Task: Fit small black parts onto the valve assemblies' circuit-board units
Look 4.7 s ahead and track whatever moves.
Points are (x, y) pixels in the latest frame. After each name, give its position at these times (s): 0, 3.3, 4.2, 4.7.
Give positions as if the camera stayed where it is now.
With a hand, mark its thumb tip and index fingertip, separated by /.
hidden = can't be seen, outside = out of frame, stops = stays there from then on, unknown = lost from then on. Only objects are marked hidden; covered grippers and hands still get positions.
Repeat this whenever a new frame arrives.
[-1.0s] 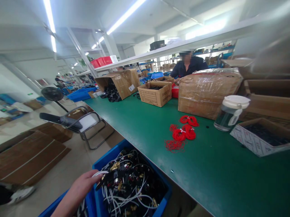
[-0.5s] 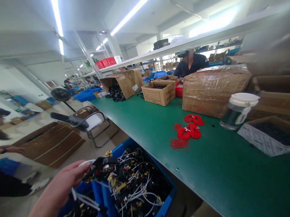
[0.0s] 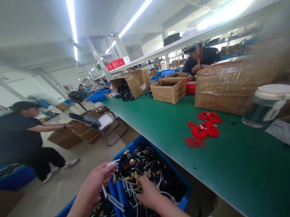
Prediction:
bunch of black valve assemblies with white cables: (126, 169) (142, 106) (170, 113) (170, 115)
left hand: (119, 162)/(114, 170) (136, 85)/(131, 86) (162, 108)/(159, 112) (157, 124)/(154, 124)
right hand: (141, 197)/(139, 187) (156, 117)/(155, 121) (180, 120)/(178, 117) (172, 138)/(168, 132)

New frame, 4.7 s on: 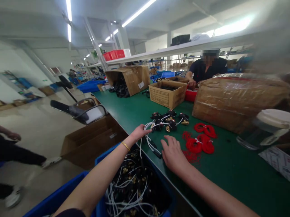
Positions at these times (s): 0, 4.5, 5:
bunch of black valve assemblies with white cables: hidden (79, 193) (64, 157)
right hand: (166, 150)/(162, 143) (116, 192)/(115, 196) (98, 166)/(104, 169)

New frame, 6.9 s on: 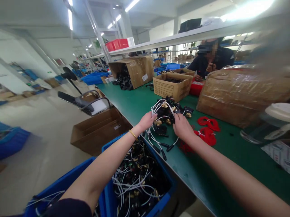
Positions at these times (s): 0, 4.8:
bunch of black valve assemblies with white cables: (164, 115) (158, 110)
left hand: (157, 114)/(155, 118) (181, 121)/(186, 117)

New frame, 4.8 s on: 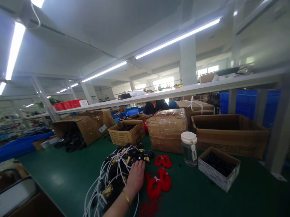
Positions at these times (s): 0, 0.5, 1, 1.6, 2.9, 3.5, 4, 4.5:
black valve assembly with exposed circuit board: hidden (144, 157) (138, 157) (136, 163) (200, 197) (229, 214) outside outside
left hand: (140, 172)/(145, 163) (133, 177)/(142, 168) (129, 177)/(138, 169) (134, 175)/(136, 167) (162, 206)/(189, 216) outside outside/(229, 199) outside/(241, 214)

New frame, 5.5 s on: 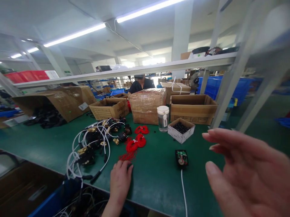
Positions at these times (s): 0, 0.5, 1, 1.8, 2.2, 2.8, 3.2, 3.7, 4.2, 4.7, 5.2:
thin red rubber sealing ring: hidden hidden (143, 162) (159, 180) (162, 180) (160, 173) (160, 174) (184, 176) (183, 161) (181, 157) (180, 158)

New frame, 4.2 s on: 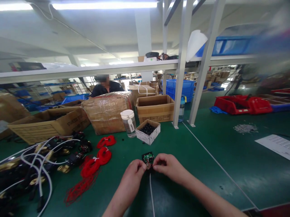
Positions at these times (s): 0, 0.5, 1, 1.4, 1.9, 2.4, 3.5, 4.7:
thin red rubber sealing ring: (149, 166) (147, 162) (147, 163) (148, 163) stops
left hand: (146, 164)/(145, 170) (142, 158)/(143, 162) (140, 158)/(141, 163) (140, 155)/(142, 159) (141, 154)/(143, 157) (141, 155)/(143, 158) (143, 154)/(146, 157) (144, 155)/(146, 156)
right hand: (155, 169)/(154, 168) (153, 160)/(152, 161) (152, 161)/(151, 162) (152, 158)/(151, 159) (153, 155)/(151, 156) stops

